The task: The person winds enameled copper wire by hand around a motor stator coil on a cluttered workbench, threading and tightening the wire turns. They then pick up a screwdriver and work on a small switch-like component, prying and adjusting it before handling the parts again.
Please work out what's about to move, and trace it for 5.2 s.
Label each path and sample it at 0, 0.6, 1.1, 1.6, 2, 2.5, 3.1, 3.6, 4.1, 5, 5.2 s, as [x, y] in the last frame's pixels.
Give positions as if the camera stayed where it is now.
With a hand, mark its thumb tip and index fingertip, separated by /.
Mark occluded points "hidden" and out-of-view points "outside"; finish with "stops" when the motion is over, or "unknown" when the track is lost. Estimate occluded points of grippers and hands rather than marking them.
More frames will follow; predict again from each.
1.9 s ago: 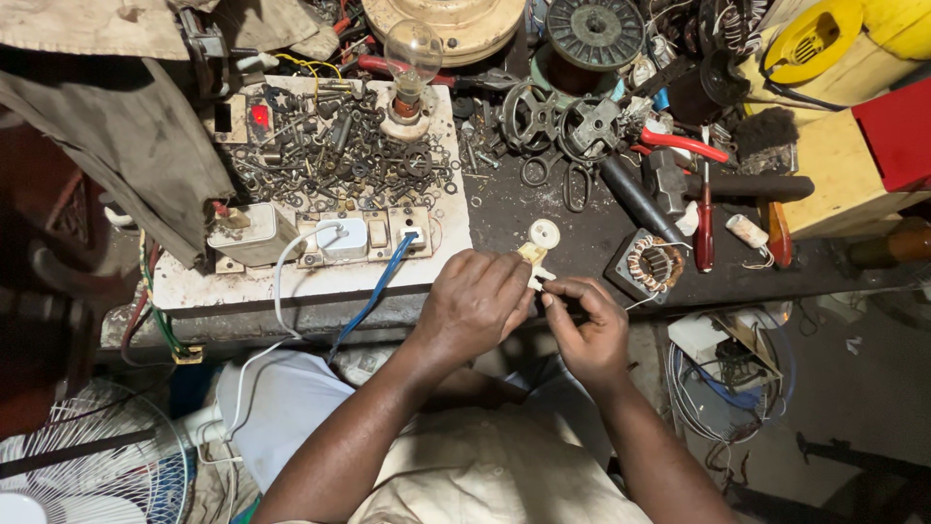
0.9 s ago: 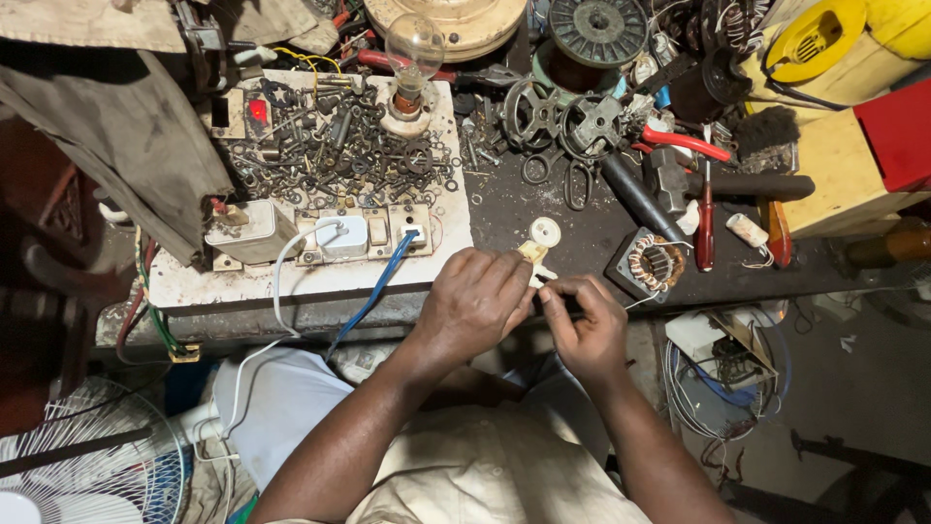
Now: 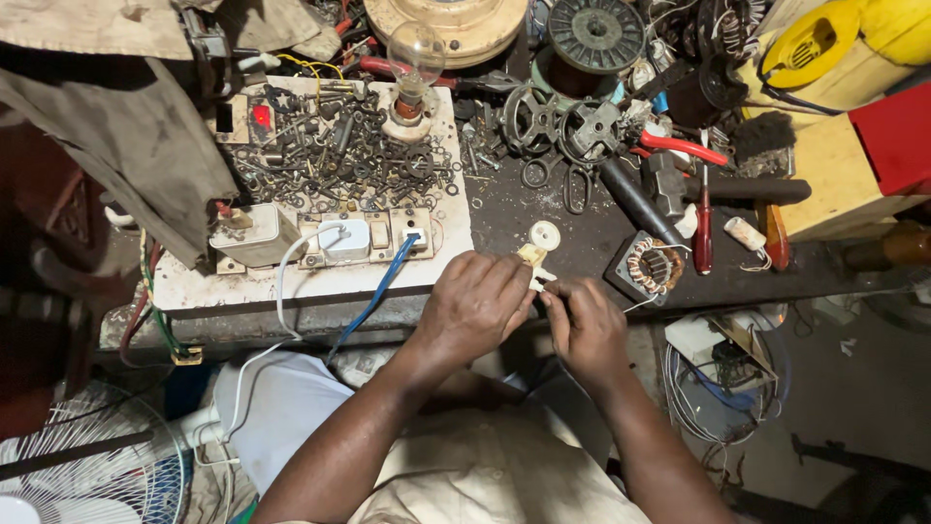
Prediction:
gray metal motor end cover: [591, 131] [591, 131] [591, 131] [591, 131] [591, 131] [591, 131] [624, 93] [672, 87] [679, 100] stops
right hand: [546, 294]/[553, 291] [544, 296]/[551, 288] [534, 295]/[544, 297] [528, 297]/[538, 294] [522, 290]/[534, 293] [615, 186]/[645, 164] [609, 126]/[644, 55] [649, 113]/[672, 71] [599, 138]/[579, 117] [622, 361]/[638, 337] [610, 356]/[632, 343]

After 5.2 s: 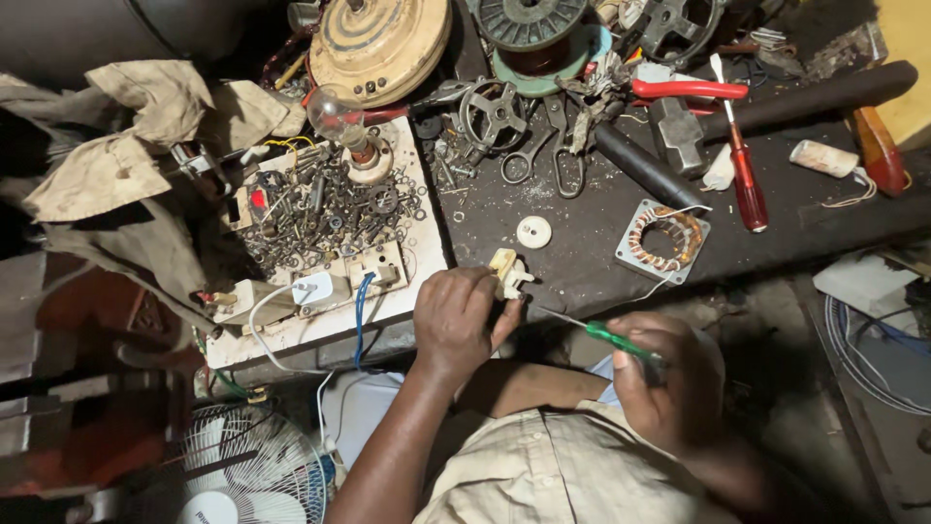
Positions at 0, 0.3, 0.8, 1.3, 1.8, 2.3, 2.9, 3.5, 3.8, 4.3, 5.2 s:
green-handled screwdriver: [599, 332] [588, 329] [581, 330] [576, 332] [575, 322] [583, 317] [577, 317] [571, 319] [577, 321] [576, 314] [585, 306]
right hand: [620, 351]/[636, 335] [604, 351]/[621, 337] [599, 353]/[610, 341] [593, 364]/[598, 351] [605, 354]/[592, 335] [593, 353]/[597, 320] [599, 348]/[588, 327] [590, 350]/[583, 311] [584, 353]/[588, 315] [589, 327]/[627, 325] [594, 326]/[609, 303]

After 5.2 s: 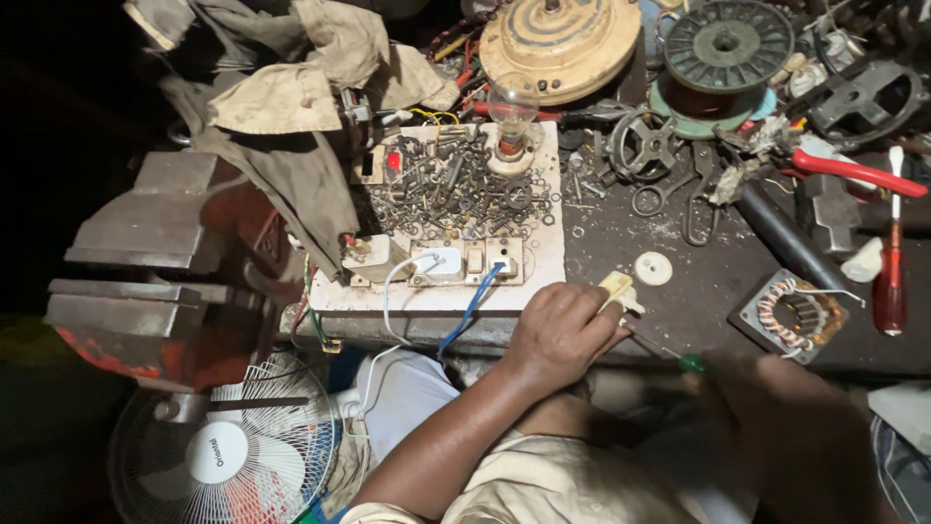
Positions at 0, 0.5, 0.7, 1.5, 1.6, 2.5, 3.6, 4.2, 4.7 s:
small cream plastic gearbox housing: [618, 294] [614, 290] [606, 281] [610, 268] [608, 277] [632, 306] [619, 306] stops
green-handled screwdriver: [689, 362] [675, 364] [690, 349] [708, 362] [715, 370] [719, 406] [689, 371] [682, 366] [670, 350]
left hand: [628, 332]/[614, 310] [610, 324]/[615, 309] [604, 326]/[616, 308] [609, 301]/[589, 264] [598, 299]/[588, 267] [620, 329]/[641, 277] [633, 338]/[621, 293] stops
right hand: [696, 386]/[717, 367] [685, 379]/[698, 364] [695, 371]/[714, 353] [709, 375]/[755, 346] [721, 385]/[763, 357] [721, 419]/[762, 389] [696, 388]/[747, 371] [689, 384]/[730, 367] [658, 366]/[699, 356]

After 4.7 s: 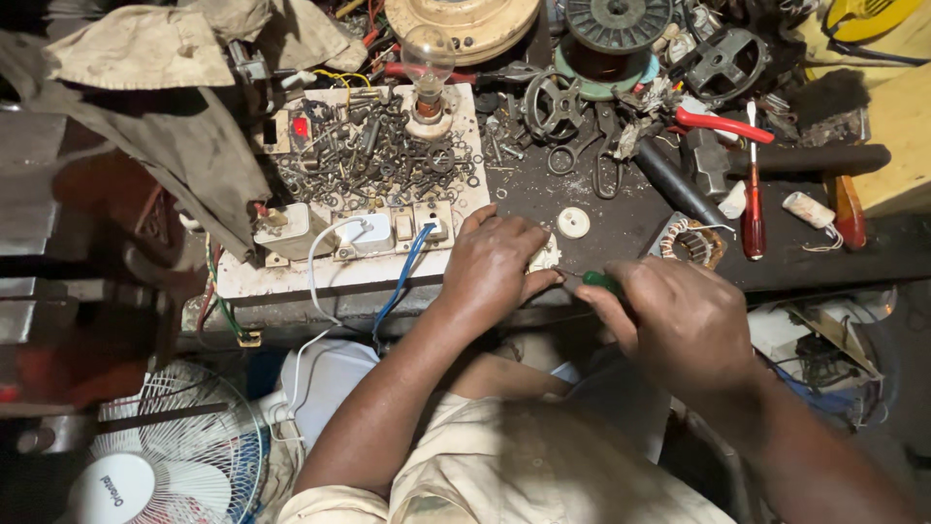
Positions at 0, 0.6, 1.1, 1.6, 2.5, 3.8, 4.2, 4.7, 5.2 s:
green-handled screwdriver: [592, 279] [587, 280] [585, 276] [586, 277] [580, 275] [580, 280] [596, 279] [621, 281] [620, 233]
left hand: [555, 281]/[543, 239] [557, 278]/[547, 238] [557, 279]/[547, 239] [553, 279]/[547, 235] [542, 277]/[558, 261] stops
right hand: [583, 296]/[616, 280] [616, 319]/[597, 290] [587, 299]/[600, 275] [579, 304]/[596, 240] [584, 291]/[594, 269] [603, 323]/[587, 283] [607, 295]/[612, 269] [647, 305]/[644, 283] [649, 232]/[617, 199]

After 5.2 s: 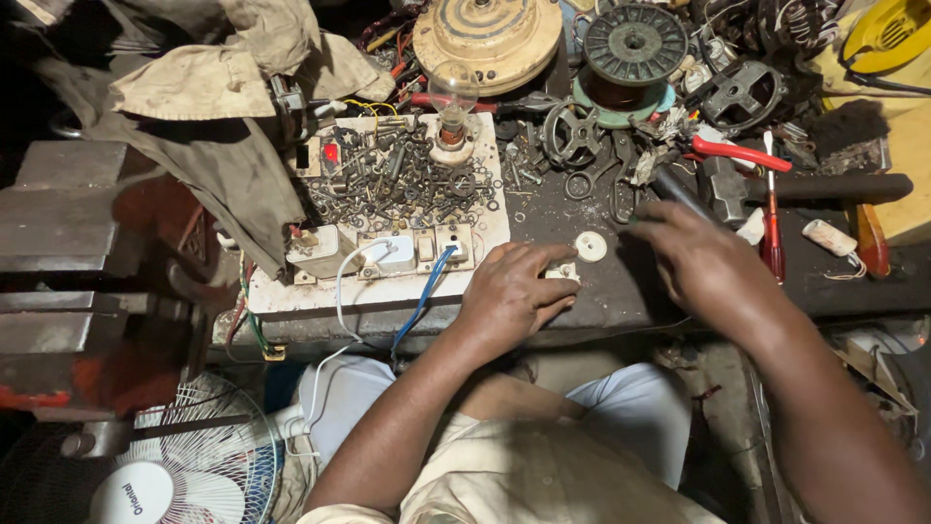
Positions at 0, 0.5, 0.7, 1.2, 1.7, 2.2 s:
green-handled screwdriver: [637, 261] [637, 223] stops
left hand: [569, 304]/[572, 291] [567, 308]/[554, 295] [568, 304]/[548, 292] [569, 290]/[554, 279] [572, 291]/[548, 290] [568, 292]/[546, 290]
right hand: [666, 261]/[634, 228] [624, 262]/[610, 235] [576, 304]/[578, 262] [560, 301]/[566, 257] stops

